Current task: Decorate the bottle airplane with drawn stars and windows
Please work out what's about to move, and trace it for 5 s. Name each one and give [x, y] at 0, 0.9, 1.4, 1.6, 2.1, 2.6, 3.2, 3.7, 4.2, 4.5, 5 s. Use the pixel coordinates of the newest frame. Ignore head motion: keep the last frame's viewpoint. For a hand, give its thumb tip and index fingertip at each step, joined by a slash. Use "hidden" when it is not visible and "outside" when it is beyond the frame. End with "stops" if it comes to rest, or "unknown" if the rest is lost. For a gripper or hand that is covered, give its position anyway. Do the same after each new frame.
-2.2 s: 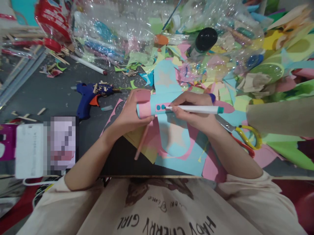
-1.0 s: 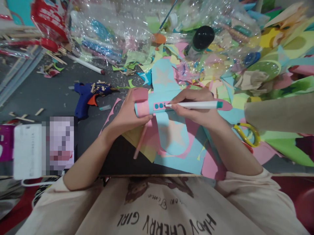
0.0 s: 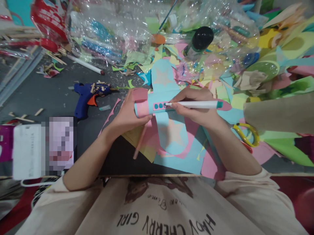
white marker with teal end: [196, 104] [196, 104] [196, 104] [197, 104] [206, 97] [198, 102] [195, 103] [198, 103] [197, 102] [196, 104] [199, 102]
right hand: [168, 104]/[171, 109] [168, 105]/[172, 110] [171, 104]/[174, 109] [170, 105]/[173, 110] [173, 100]/[178, 105] [170, 103]/[176, 107] [168, 107]/[171, 109] [170, 107]/[176, 110] [170, 104]/[173, 106] [168, 106]/[173, 109] [170, 104]/[175, 107]

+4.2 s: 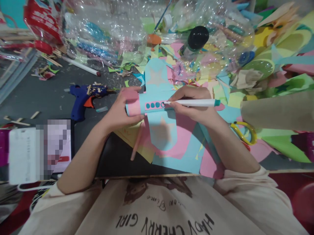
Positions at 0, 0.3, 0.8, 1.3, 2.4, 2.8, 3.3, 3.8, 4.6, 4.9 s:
white marker with teal end: [193, 102] [192, 104] [195, 102] [193, 103] [195, 103] [193, 105] [200, 100] [197, 102] stops
right hand: [166, 104]/[170, 106] [165, 107]/[169, 110] [167, 104]/[172, 107] [166, 108]/[171, 110] [168, 104]/[172, 108] [167, 106]/[171, 111] [172, 101]/[177, 107] [170, 106]/[175, 108] [172, 101]/[177, 105] [171, 104]/[176, 109]

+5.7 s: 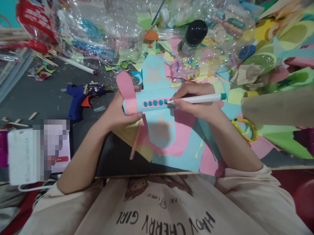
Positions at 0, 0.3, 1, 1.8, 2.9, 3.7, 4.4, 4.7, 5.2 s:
white marker with teal end: [198, 99] [199, 98] [205, 92] [206, 92] [205, 92] [206, 92] [213, 84] [194, 100] [217, 94]
left hand: [141, 113]/[137, 89] [141, 114]/[137, 90] [141, 114]/[137, 90] [141, 114]/[138, 91] [141, 114]/[138, 92] [141, 114]/[138, 91] [140, 115]/[139, 91] [139, 114]/[138, 88] [131, 104]/[116, 74]
right hand: [172, 101]/[175, 107] [169, 100]/[175, 104] [174, 95]/[180, 100] [179, 98]/[184, 102] [174, 96]/[182, 100] [175, 97]/[183, 101] [191, 76]/[186, 77] [175, 115]/[182, 97] unknown

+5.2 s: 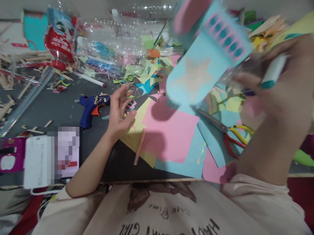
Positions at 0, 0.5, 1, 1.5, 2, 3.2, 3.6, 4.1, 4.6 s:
white marker with teal end: [214, 105] [260, 95] [172, 117] [175, 116] [171, 120] [167, 128] [147, 123] [111, 115] [109, 119]
translucent marker cap: [105, 117] [107, 119] [108, 120] [145, 116] [151, 121] [151, 130] [132, 125] [116, 128] [101, 130]
peach-colored pen: [140, 147] [140, 147] [140, 147] [140, 147] [140, 147] [140, 147] [140, 147] [140, 147] [126, 137]
small pink paper sheet: [169, 129] [169, 129] [169, 129] [169, 129] [169, 129] [169, 129] [169, 129] [169, 129] [162, 134]
left hand: [137, 113]/[125, 88] [109, 96]/[109, 90] [111, 121]/[111, 120] [143, 115]/[144, 114] [154, 122]/[156, 121] [160, 135]/[160, 121] [139, 126]/[142, 123] [115, 134]/[116, 125] [120, 147]/[128, 140]

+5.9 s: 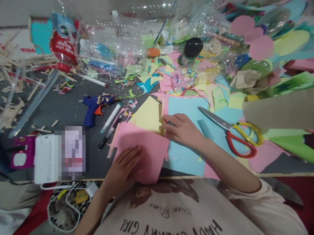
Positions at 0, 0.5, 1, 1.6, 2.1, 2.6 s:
small pink paper sheet: [141, 150] [147, 144] hidden hidden hidden hidden
stack of colored paper with blue top sheet: [185, 138] [203, 129] [185, 137] [184, 138] [185, 138] [188, 143]
left hand: [137, 167]/[143, 153] [147, 160]/[152, 146] [166, 136]/[173, 135] [155, 124]/[161, 121] [154, 127]/[161, 128] [155, 127]/[161, 124]
right hand: [162, 131]/[163, 130] [217, 118]/[205, 130] [179, 122]/[172, 118] [166, 129]/[165, 124] [166, 130]/[165, 129] [174, 124]/[172, 127]

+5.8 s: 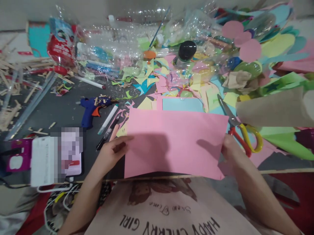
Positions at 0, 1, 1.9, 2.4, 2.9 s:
large pink paper sheet: [176, 144] [179, 118] [167, 118] [165, 116] [165, 110]
blue hot glue gun: [91, 107] [81, 101] [79, 103] stops
left hand: [130, 146]/[133, 140] [96, 106]/[59, 89] [148, 148]/[152, 135] [137, 141]/[141, 142] [136, 128]/[138, 127]
right hand: [209, 136]/[200, 141] [212, 105]/[217, 94] [171, 150]/[165, 133] [184, 135]/[177, 132] [169, 134]/[165, 120]

